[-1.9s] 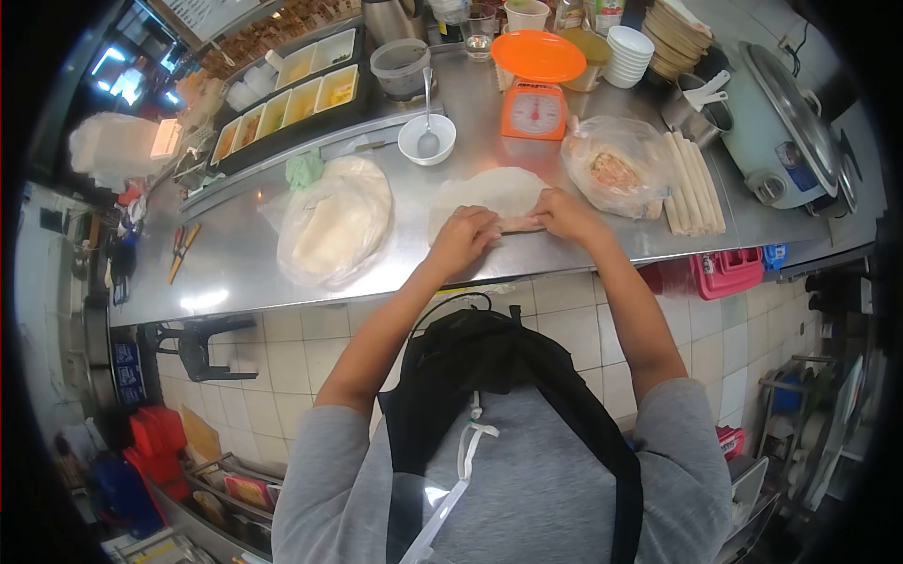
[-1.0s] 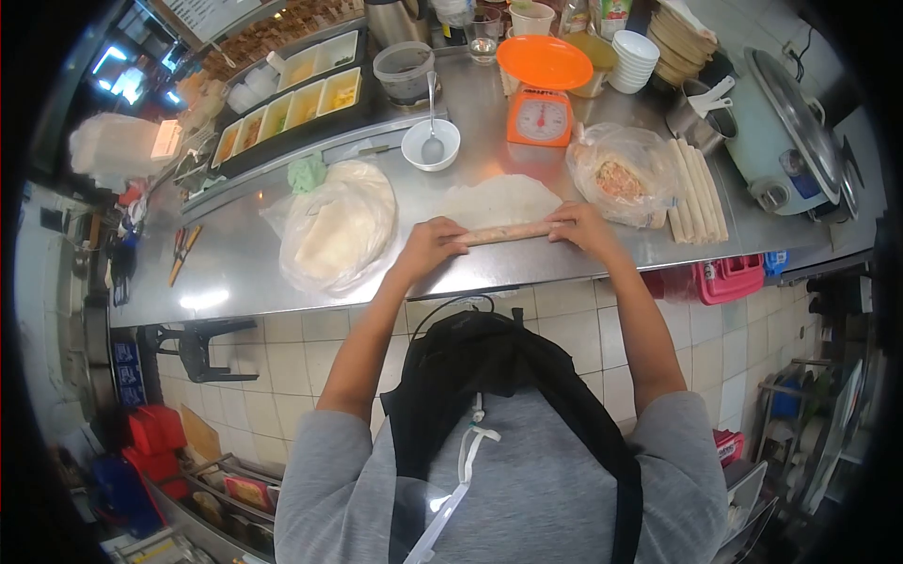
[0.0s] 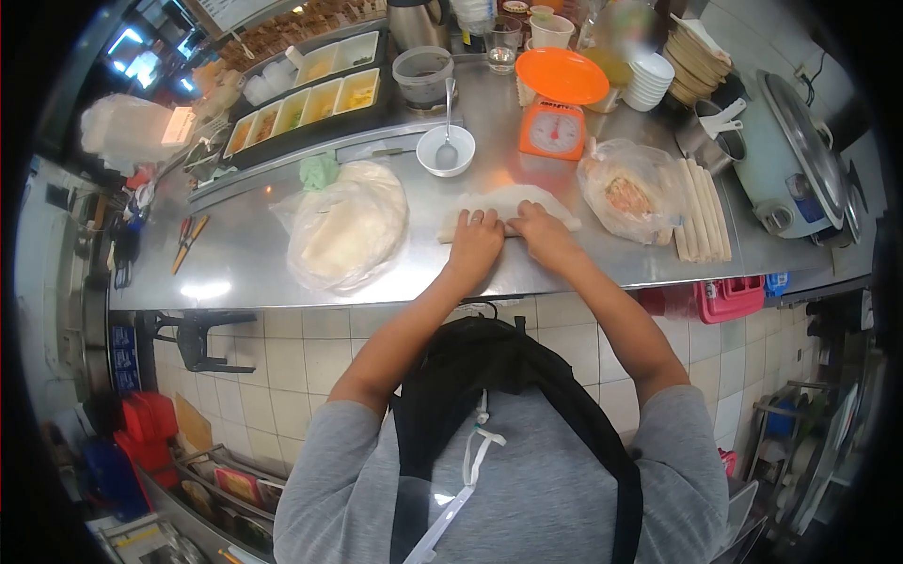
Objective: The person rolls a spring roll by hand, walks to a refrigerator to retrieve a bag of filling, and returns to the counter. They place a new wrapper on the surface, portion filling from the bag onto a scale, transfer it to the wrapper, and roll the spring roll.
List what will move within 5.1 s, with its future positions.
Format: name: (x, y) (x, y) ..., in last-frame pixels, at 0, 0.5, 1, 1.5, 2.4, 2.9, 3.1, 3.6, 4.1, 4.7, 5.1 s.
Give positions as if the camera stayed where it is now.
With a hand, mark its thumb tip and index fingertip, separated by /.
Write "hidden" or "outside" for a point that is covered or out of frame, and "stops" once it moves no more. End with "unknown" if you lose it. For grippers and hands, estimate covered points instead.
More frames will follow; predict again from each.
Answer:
spring roll in a thin white wrapper: (509, 224) (490, 226) (493, 225) (497, 224) (497, 224) (499, 225) (504, 225) (500, 224) (505, 226) stops
left hand: (492, 238)/(495, 229) (483, 265)/(475, 238) (482, 265)/(462, 234) (481, 264)/(457, 231) (477, 262)/(451, 232) (479, 262)/(460, 228) (479, 261)/(461, 228) (479, 261)/(460, 228) (495, 261)/(485, 225) (496, 260)/(486, 225) (508, 259)/(498, 221)
right hand: (521, 232)/(513, 224) (436, 171)/(441, 168) (469, 221)/(457, 206) (436, 171)/(441, 163) (449, 170)/(456, 164) (480, 195)/(489, 171) (472, 216)/(488, 191) (424, 171)/(443, 160) (496, 210)/(523, 189) (488, 195)/(489, 194) (502, 206)/(522, 185)

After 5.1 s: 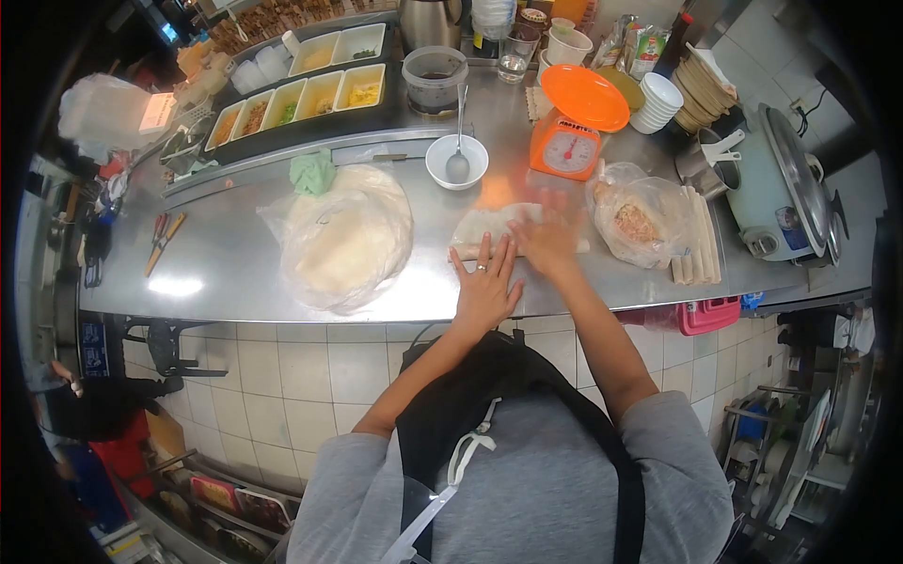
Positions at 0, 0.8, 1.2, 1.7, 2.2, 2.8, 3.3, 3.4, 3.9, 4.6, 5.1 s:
spring roll in a thin white wrapper: (521, 245) (522, 244) (520, 245) (522, 243) (522, 242) (520, 245) (522, 245) (521, 245) (525, 246) (540, 241) (521, 234)
left hand: (520, 281)/(512, 242) (521, 280)/(510, 244) (520, 281)/(511, 246) (520, 282)/(511, 246) (521, 282)/(511, 245) (521, 282)/(512, 243) (520, 283)/(511, 243) (520, 282)/(511, 244) (519, 279)/(511, 242) (504, 251)/(512, 242) (504, 240)/(510, 234)
right hand: (514, 226)/(533, 204) (514, 222)/(529, 206) (504, 201)/(519, 194) (501, 211)/(518, 201) (510, 210)/(539, 205) (516, 219)/(546, 214) (570, 231)/(576, 208) (577, 229)/(580, 211) (575, 238)/(578, 225) (568, 227)/(570, 206) (545, 244)/(521, 216)

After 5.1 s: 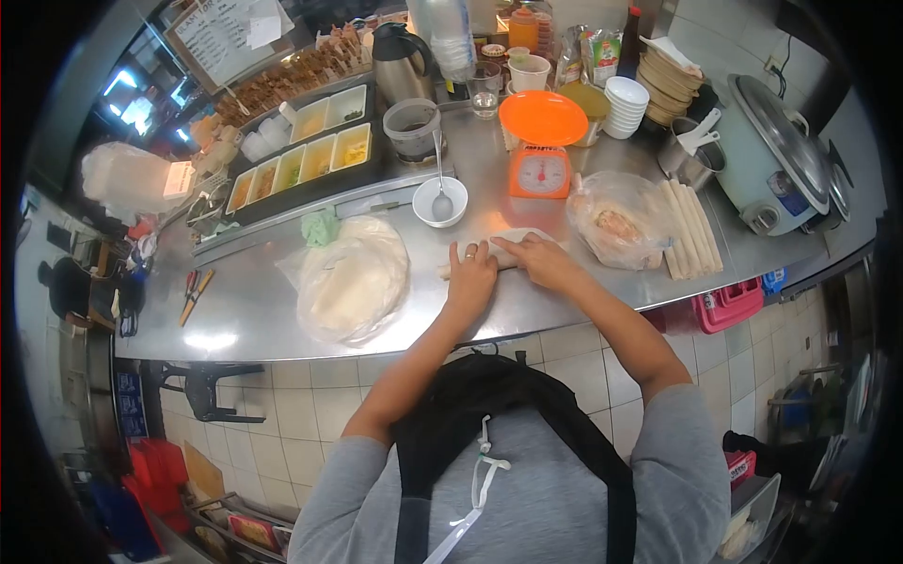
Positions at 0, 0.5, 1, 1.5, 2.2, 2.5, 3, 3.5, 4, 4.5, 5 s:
spring roll in a thin white wrapper: (502, 257) (490, 249) (493, 240) (495, 233) (508, 274) (498, 254) (463, 233) (438, 295) (407, 300) (422, 287) (436, 255)
left hand: (488, 265)/(493, 258) (499, 259)/(496, 255) (504, 254)/(497, 240) (491, 241)/(485, 229) (490, 285)/(496, 273) (474, 292)/(496, 287) (486, 230)/(471, 206) (473, 294)/(472, 275) (424, 274)/(423, 275) (444, 253)/(442, 253) (452, 253)/(436, 235)
right hand: (527, 262)/(499, 240) (518, 256)/(487, 231) (526, 243)/(494, 221) (518, 235)/(494, 208) (526, 267)/(502, 237) (572, 211)/(512, 169) (463, 236)/(458, 184) (453, 273)/(450, 252) (442, 227)/(445, 216) (412, 231)/(416, 227) (442, 232)/(447, 231)

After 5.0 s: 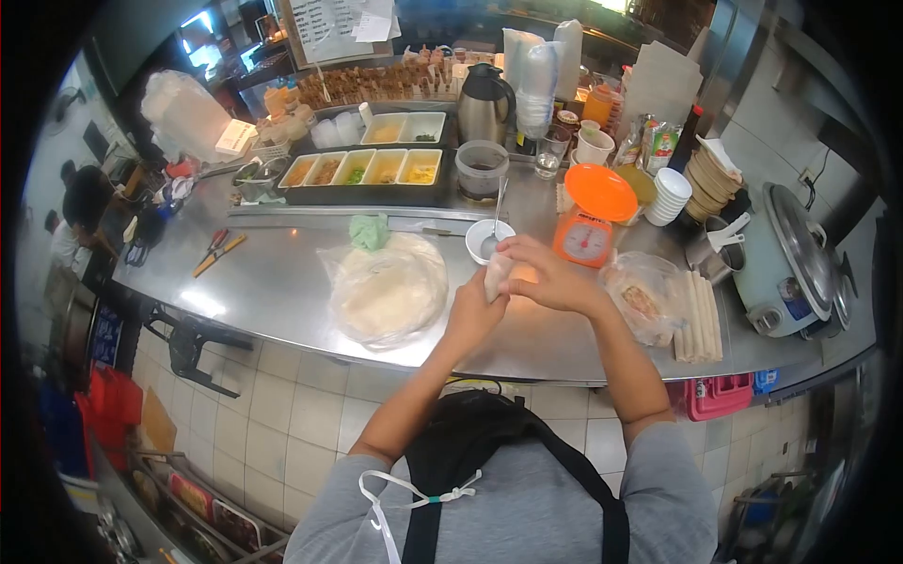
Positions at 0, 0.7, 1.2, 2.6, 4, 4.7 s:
spring roll in a thin white wrapper: (491, 288) (506, 276) (498, 264) (505, 290) (526, 296) (499, 280)
left hand: (504, 290)/(492, 271) (531, 296)/(520, 274) (526, 273)/(519, 266) (534, 275)/(521, 260) (559, 325)/(550, 309) (530, 292)/(512, 261)
right hand: (507, 268)/(509, 269) (525, 278)/(528, 259) (524, 278)/(533, 261) (526, 278)/(526, 256) (541, 295)/(534, 265) (473, 277)/(497, 214)

